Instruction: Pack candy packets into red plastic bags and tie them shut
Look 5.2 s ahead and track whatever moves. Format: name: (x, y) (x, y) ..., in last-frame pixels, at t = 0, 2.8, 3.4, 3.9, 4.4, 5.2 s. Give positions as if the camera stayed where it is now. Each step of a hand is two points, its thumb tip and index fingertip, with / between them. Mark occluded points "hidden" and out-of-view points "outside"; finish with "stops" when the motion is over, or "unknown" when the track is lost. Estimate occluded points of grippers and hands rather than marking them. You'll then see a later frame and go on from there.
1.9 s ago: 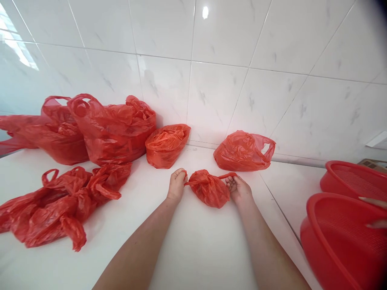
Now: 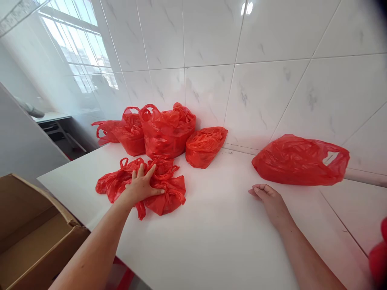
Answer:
bunch of tied red plastic bags: (124, 182) hidden (12, 273) (12, 273) (12, 273) hidden

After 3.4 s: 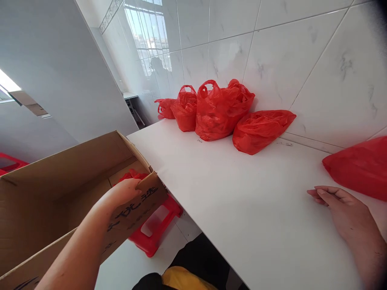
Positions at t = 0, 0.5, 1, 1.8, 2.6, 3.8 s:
red plastic bag of spare bags: (360, 168) (360, 168) (360, 168) (360, 168) outside (325, 149)
left hand: (141, 196)/(146, 194) (146, 197)/(151, 192) (260, 190)/(263, 186) (285, 196)/(287, 187) (280, 190)/(285, 187) (294, 185)/(305, 160)
right hand: (318, 190)/(315, 190) (315, 193)/(313, 191) (315, 208)/(310, 198) unknown

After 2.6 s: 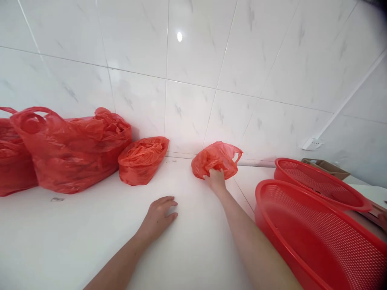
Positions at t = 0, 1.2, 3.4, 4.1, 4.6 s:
red plastic bag of spare bags: (216, 161) (183, 172) (193, 169) stops
crumpled empty red plastic bag: hidden hidden (218, 249) (186, 149) (186, 149)
thin red plastic bag: hidden hidden (215, 188) (212, 196) (196, 213)
left hand: (174, 213)/(178, 206) (182, 201)/(180, 179) (217, 261)/(218, 257) (187, 178)/(191, 167) (189, 200)/(189, 187)

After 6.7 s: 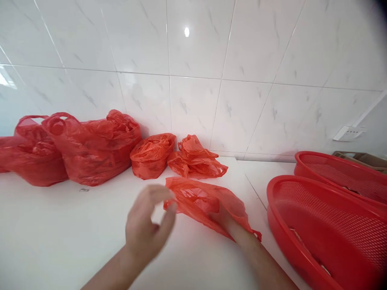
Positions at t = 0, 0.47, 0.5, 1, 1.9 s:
thin red plastic bag: hidden (200, 215) (197, 215) (200, 223) (196, 220)
left hand: (175, 204)/(176, 200) (178, 213)/(193, 187) (176, 215)/(191, 188) unknown

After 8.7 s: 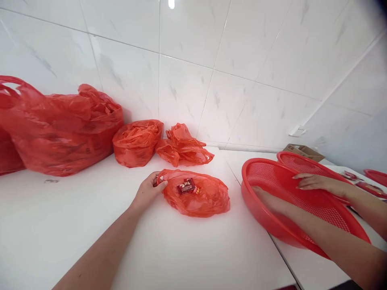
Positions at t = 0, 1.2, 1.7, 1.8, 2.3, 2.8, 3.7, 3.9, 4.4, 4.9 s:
thin red plastic bag: (195, 194) (193, 193) (194, 194) (194, 194) (193, 194) (193, 195) (188, 189) (185, 184) (202, 176) (196, 178)
small red and yellow candy: (197, 190) (197, 190) (197, 190) (197, 190) (197, 190) (190, 186) (177, 179) hidden hidden hidden
bright red candy packet: hidden hidden hidden hidden (260, 178) (184, 189) (194, 190) hidden hidden hidden
left hand: (167, 181)/(166, 175) (168, 180)/(167, 174) (169, 180)/(166, 175) (169, 180)/(167, 175) (168, 180)/(166, 175) (166, 180)/(167, 175) (151, 167)/(150, 171) (149, 152)/(147, 154) (170, 139)/(164, 120) (176, 175)/(164, 158)
right hand: (311, 173)/(298, 191) (301, 175)/(301, 183) (308, 176)/(305, 174) (308, 177)/(305, 175) (252, 171)/(254, 169) (188, 193)/(183, 190) (221, 177)/(220, 174) (223, 174)/(224, 174) (249, 166)/(242, 172) (227, 169)/(237, 165)

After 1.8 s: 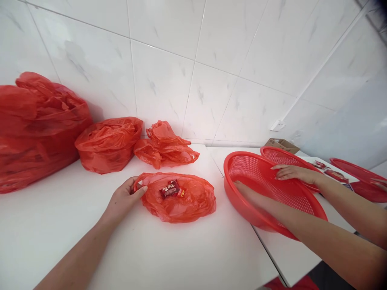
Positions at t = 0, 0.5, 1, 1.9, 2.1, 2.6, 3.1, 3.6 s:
thin red plastic bag: (178, 198) (178, 199) (176, 201) (170, 194) (166, 190) (182, 181) (180, 181) (177, 191)
dark red candy packet: (170, 189) (170, 189) (167, 191) (161, 193) hidden hidden hidden hidden
small red and yellow candy: (181, 193) (181, 193) (173, 191) (157, 185) hidden hidden hidden hidden
bright red candy packet: hidden (245, 176) (166, 195) (177, 194) hidden hidden hidden hidden
left hand: (148, 187)/(147, 180) (147, 187)/(146, 180) (145, 187)/(147, 181) (124, 174)/(124, 178) (119, 157)/(118, 159) (141, 141)/(134, 118) (156, 181)/(143, 161) (152, 187)/(155, 183)
right hand: (288, 170)/(286, 169) (237, 169)/(239, 167) (171, 199)/(165, 197) (206, 177)/(206, 174) (209, 174)/(209, 174) (233, 165)/(227, 172) (212, 169)/(223, 164) (206, 174)/(204, 173)

